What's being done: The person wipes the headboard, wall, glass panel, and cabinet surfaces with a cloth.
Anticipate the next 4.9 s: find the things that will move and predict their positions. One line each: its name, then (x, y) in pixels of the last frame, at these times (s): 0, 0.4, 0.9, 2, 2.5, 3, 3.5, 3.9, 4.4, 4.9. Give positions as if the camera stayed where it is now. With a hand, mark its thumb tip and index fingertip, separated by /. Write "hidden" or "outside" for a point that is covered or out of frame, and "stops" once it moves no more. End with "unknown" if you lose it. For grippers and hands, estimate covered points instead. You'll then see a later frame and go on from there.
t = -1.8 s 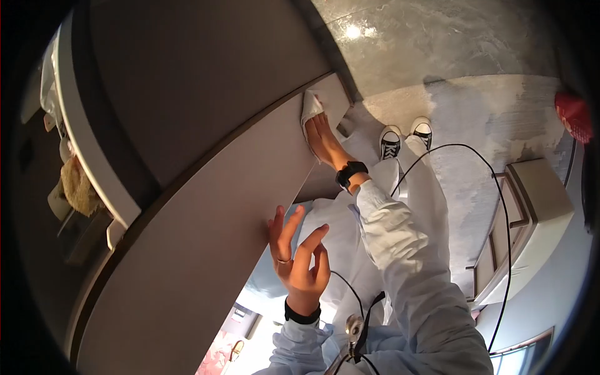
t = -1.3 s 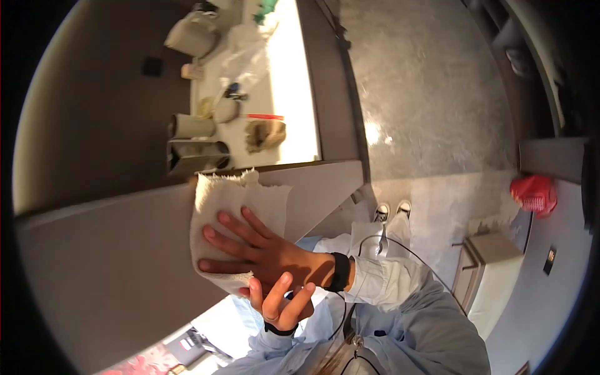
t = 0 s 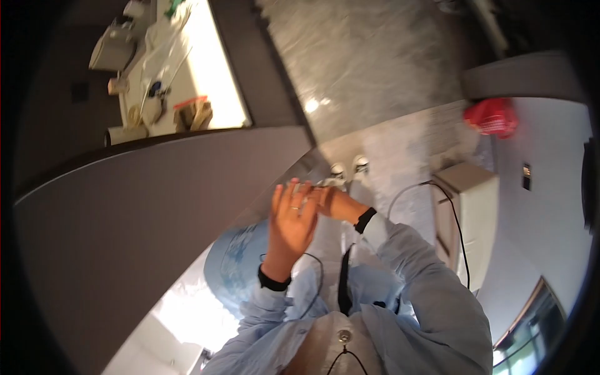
white cleaning cloth: (309, 180) (462, 207) (565, 172) hidden hidden hidden hidden hidden hidden (526, 75)
left hand: (316, 209)/(320, 191) (457, 272)/(467, 207) (563, 186)/(564, 163) unknown
right hand: (313, 196)/(309, 190) (426, 241)/(430, 229) (546, 200)/(562, 177) unknown

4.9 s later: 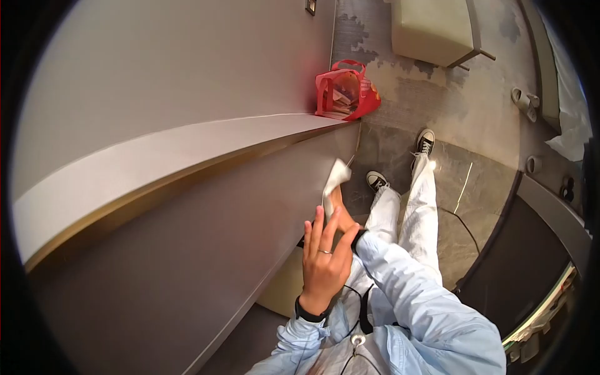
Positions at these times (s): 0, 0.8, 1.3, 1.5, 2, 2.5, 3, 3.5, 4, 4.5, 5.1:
white cleaning cloth: (335, 181) (332, 160) (349, 150) (343, 161) (324, 176) (105, 113) hidden hidden (52, 183) (106, 165) (158, 157)
left hand: (344, 243)/(356, 227) (347, 208)/(347, 193) (352, 197)/(354, 185) (353, 189)/(353, 171) (350, 220)/(356, 191) (202, 368)/(160, 363) unknown
right hand: (320, 194)/(326, 167) (321, 167)/(330, 148) (346, 149)/(350, 143) (335, 169)/(339, 158) (342, 184)/(322, 164) (186, 128)/(73, 96) unknown

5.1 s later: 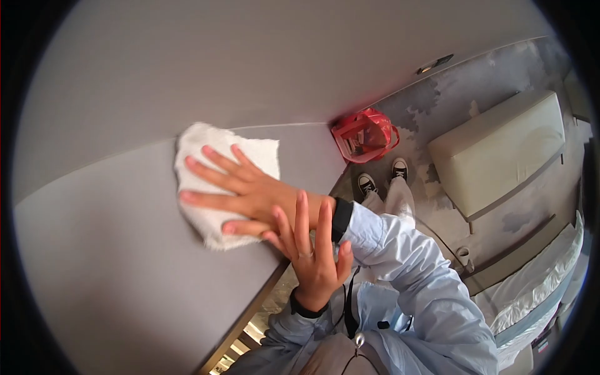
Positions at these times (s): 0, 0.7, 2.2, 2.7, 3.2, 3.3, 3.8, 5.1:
white cleaning cloth: (225, 183) (302, 151) (315, 141) (323, 143) (355, 165) (379, 161) hidden hidden
left hand: (348, 234)/(324, 200) (352, 201)/(340, 177) (349, 149)/(340, 149) (357, 156)/(350, 158) (387, 175)/(367, 154) (391, 178)/(361, 151) unknown
right hand: (228, 225)/(198, 183) (295, 167)/(281, 144) (325, 163)/(317, 146) (311, 162)/(302, 143) (365, 181)/(361, 166) (386, 179)/(386, 154) unknown

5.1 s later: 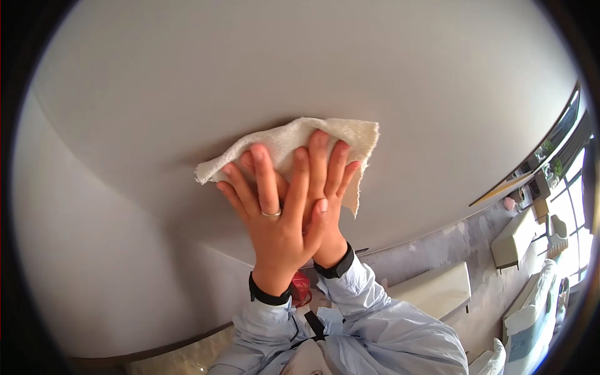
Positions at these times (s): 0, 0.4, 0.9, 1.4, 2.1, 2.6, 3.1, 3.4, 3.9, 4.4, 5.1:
white cleaning cloth: (295, 150) (453, 138) (524, 136) (525, 155) (448, 147) (240, 184) (214, 218) (246, 219) (425, 176) (506, 164) (497, 182)
left hand: (324, 198)/(295, 151) (461, 173)/(466, 140) (525, 158)/(532, 142) (518, 174)/(525, 158) (454, 186)/(453, 155) (281, 222)/(224, 192) (233, 239)/(188, 225) (278, 236)/(226, 221) (448, 184)/(443, 166) (503, 182)/(511, 165) (497, 200)/(501, 184)
right hand: (275, 175)/(269, 147) (419, 151)/(443, 128) unknown

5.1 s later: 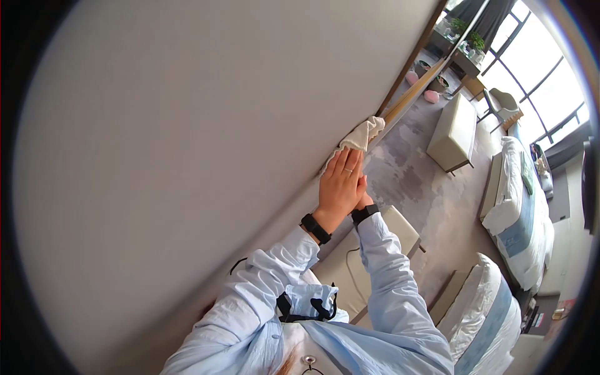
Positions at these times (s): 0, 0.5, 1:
white cleaning cloth: (357, 139) (242, 256) (148, 330)
left hand: (362, 176)/(358, 148) (246, 283)/(239, 270) (166, 349)/(142, 344)
right hand: (342, 166)/(346, 147) (226, 270)/(220, 247) (162, 340)/(147, 329)

